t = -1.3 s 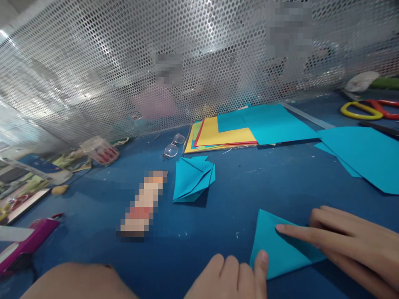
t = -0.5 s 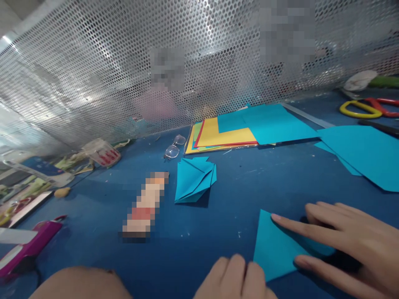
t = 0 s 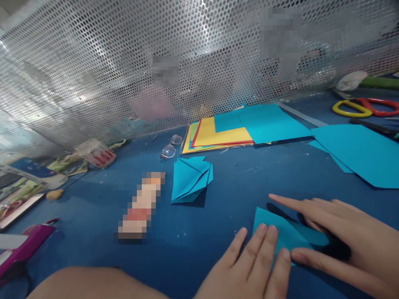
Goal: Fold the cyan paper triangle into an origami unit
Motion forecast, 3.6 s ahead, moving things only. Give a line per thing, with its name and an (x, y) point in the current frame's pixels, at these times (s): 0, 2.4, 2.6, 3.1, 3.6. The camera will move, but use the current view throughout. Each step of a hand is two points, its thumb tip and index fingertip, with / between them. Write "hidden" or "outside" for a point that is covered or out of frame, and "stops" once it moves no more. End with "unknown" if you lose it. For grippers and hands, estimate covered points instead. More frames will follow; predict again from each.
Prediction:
cyan paper triangle: (282, 236) hidden hidden (270, 226) (277, 199)

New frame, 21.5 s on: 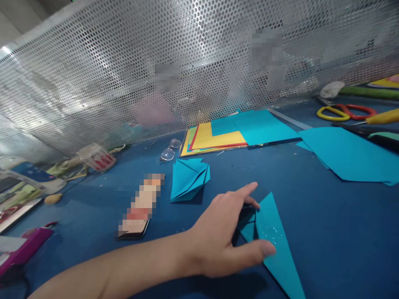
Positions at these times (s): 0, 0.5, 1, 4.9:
cyan paper triangle: (269, 238) (291, 252) (284, 247) (275, 239)
left hand: (279, 260)/(257, 187) (270, 244)/(262, 244) (272, 237)/(255, 237) (284, 251)/(274, 247)

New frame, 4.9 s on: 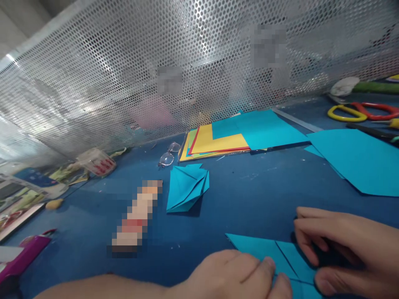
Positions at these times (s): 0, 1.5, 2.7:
cyan paper triangle: (282, 262) (281, 258) (300, 247)
stack of folded cyan origami units: (186, 188) (199, 204) (222, 216)
left hand: (293, 287)/(281, 275) (182, 198)/(183, 197) (206, 227)/(216, 217)
right hand: (304, 279)/(296, 242) (299, 269)/(263, 223) (314, 257)/(299, 222)

